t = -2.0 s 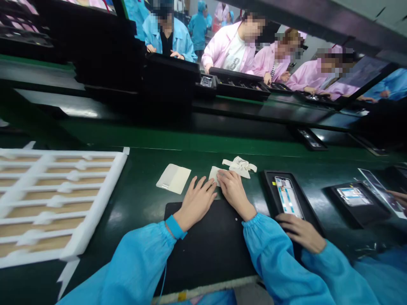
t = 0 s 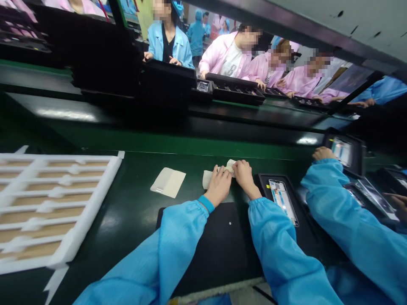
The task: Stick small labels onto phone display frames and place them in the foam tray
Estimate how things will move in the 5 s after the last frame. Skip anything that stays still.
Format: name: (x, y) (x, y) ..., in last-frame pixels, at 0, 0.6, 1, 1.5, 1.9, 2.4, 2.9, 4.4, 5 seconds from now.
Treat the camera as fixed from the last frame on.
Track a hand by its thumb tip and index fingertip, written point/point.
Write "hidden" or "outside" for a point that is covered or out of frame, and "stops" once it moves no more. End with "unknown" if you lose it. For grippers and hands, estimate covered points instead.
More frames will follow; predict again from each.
left hand: (228, 180)/(231, 175) (228, 176)/(228, 178) (225, 175)/(226, 175) (225, 170)/(228, 170) (219, 189)/(219, 191) (211, 194)/(208, 203) (209, 194)/(208, 198) (208, 203)/(212, 191) (208, 203)/(212, 191)
right hand: (235, 166)/(234, 168) (259, 179)/(261, 182) (257, 184)/(261, 186) (251, 185)/(256, 182) (224, 192)/(223, 185) (213, 197)/(219, 182) (214, 195)/(217, 188) (209, 182)/(211, 182) (212, 191)/(203, 186)

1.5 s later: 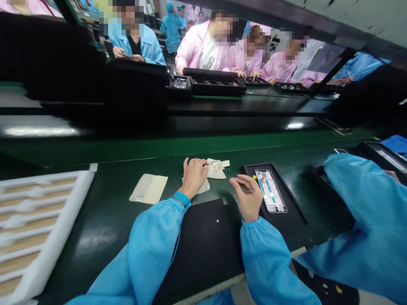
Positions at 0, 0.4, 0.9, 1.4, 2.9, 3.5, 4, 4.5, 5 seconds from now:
left hand: (207, 168)/(210, 168) (195, 191)/(196, 193) (185, 198)/(184, 208) (186, 198)/(186, 201) (192, 206)/(196, 192) (192, 205)/(196, 192) (192, 205)/(196, 192) (196, 208)/(196, 193) (199, 208)/(192, 186)
right hand: (232, 180)/(237, 177) (200, 194)/(195, 187) (187, 202)/(194, 183) (191, 198)/(194, 190) (192, 183)/(195, 183) (195, 192)/(186, 188) (196, 193)/(187, 188) (209, 184)/(202, 178) (228, 170)/(228, 173)

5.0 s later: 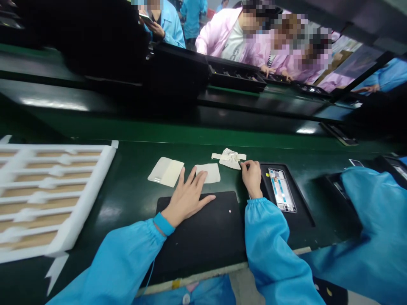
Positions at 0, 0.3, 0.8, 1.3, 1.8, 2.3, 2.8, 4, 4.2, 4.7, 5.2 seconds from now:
phone display frame with blue strips: (282, 190) (282, 190) (282, 190) (282, 190) (282, 190) (282, 190) (282, 190) (282, 190) (282, 190) (279, 185) (226, 189)
white square of paper: (207, 174) (207, 174) (207, 174) (207, 174) (207, 174) (207, 174) (207, 174) (202, 169) (202, 168) (203, 168) (199, 177)
left hand: (214, 195)/(207, 174) (214, 193)/(206, 177) (210, 188)/(206, 174) (205, 185)/(210, 181) (206, 183)/(208, 185) (203, 181)/(204, 185) (202, 187)/(205, 177) (201, 190)/(203, 182) (200, 188)/(202, 179) (203, 187)/(203, 181) (208, 192)/(209, 182)
right hand: (242, 163)/(242, 166) (249, 161)/(251, 164) (221, 174)/(226, 171) (214, 182)/(216, 182) (210, 182)/(214, 183) (207, 183)/(207, 182) (211, 172)/(207, 172) (203, 179)/(198, 172) (206, 175)/(202, 166) (275, 187)/(289, 179) (225, 206)/(251, 182)

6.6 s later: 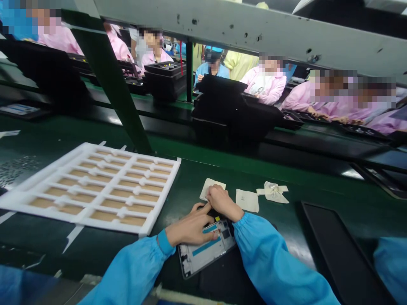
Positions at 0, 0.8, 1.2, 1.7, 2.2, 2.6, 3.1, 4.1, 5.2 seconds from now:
phone display frame with blue strips: (206, 247) (220, 244) (220, 245) (218, 252) (224, 236) (233, 242) (238, 242) (240, 244) (204, 232)
shallow black plastic tray: (340, 254) (340, 254) (345, 249) (242, 150) (201, 150) stops
pale yellow label sheet: (212, 190) (212, 199) stops
left hand: (219, 237)/(210, 233) (225, 242)/(224, 237) (223, 242)/(221, 239) (219, 249)/(217, 251) (223, 238)/(228, 233) (235, 248)/(238, 246) (233, 245)/(237, 245) (235, 243)/(233, 247) (207, 217)/(209, 218)
right hand: (210, 196)/(208, 198) (274, 215)/(271, 213) (321, 239)/(315, 236) (238, 162)/(233, 163) (234, 237)/(232, 237) (239, 251)/(240, 250) (248, 246)/(248, 245) (253, 248)/(249, 248) (236, 215)/(232, 214)

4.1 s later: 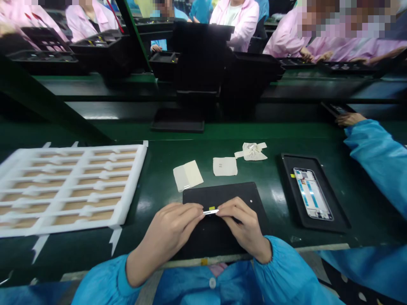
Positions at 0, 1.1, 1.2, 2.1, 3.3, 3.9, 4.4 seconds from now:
phone display frame with blue strips: (209, 213) (170, 211) (151, 213) (172, 194) (156, 194) (211, 218) (202, 222)
left hand: (201, 214)/(202, 217) (171, 197)/(177, 196) (161, 195)/(164, 195) (173, 181)/(174, 179) (165, 177)/(165, 176) (204, 225)/(217, 218) (196, 225)/(206, 220)
right hand: (222, 212)/(216, 215) (202, 187)/(196, 187) (186, 186)/(183, 189) (178, 185)/(178, 187) (187, 175)/(198, 171) (220, 206)/(221, 206) (210, 217)/(209, 219)

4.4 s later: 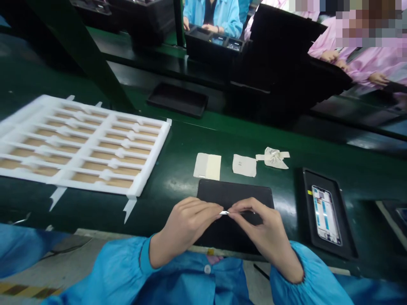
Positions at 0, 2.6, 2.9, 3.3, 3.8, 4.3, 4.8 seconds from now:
phone display frame with blue strips: (326, 216) (326, 216) (324, 210) (327, 210) (242, 221) (196, 218) (202, 226)
shallow black plastic tray: (328, 214) (328, 214) (328, 214) (328, 214) (328, 214) (318, 137) (209, 102)
right hand: (234, 212)/(233, 214) (268, 204)/(262, 200) (312, 212)/(321, 207) (322, 214)/(341, 223) (301, 219)/(317, 213) (305, 165)/(310, 166) (201, 175)/(201, 177)

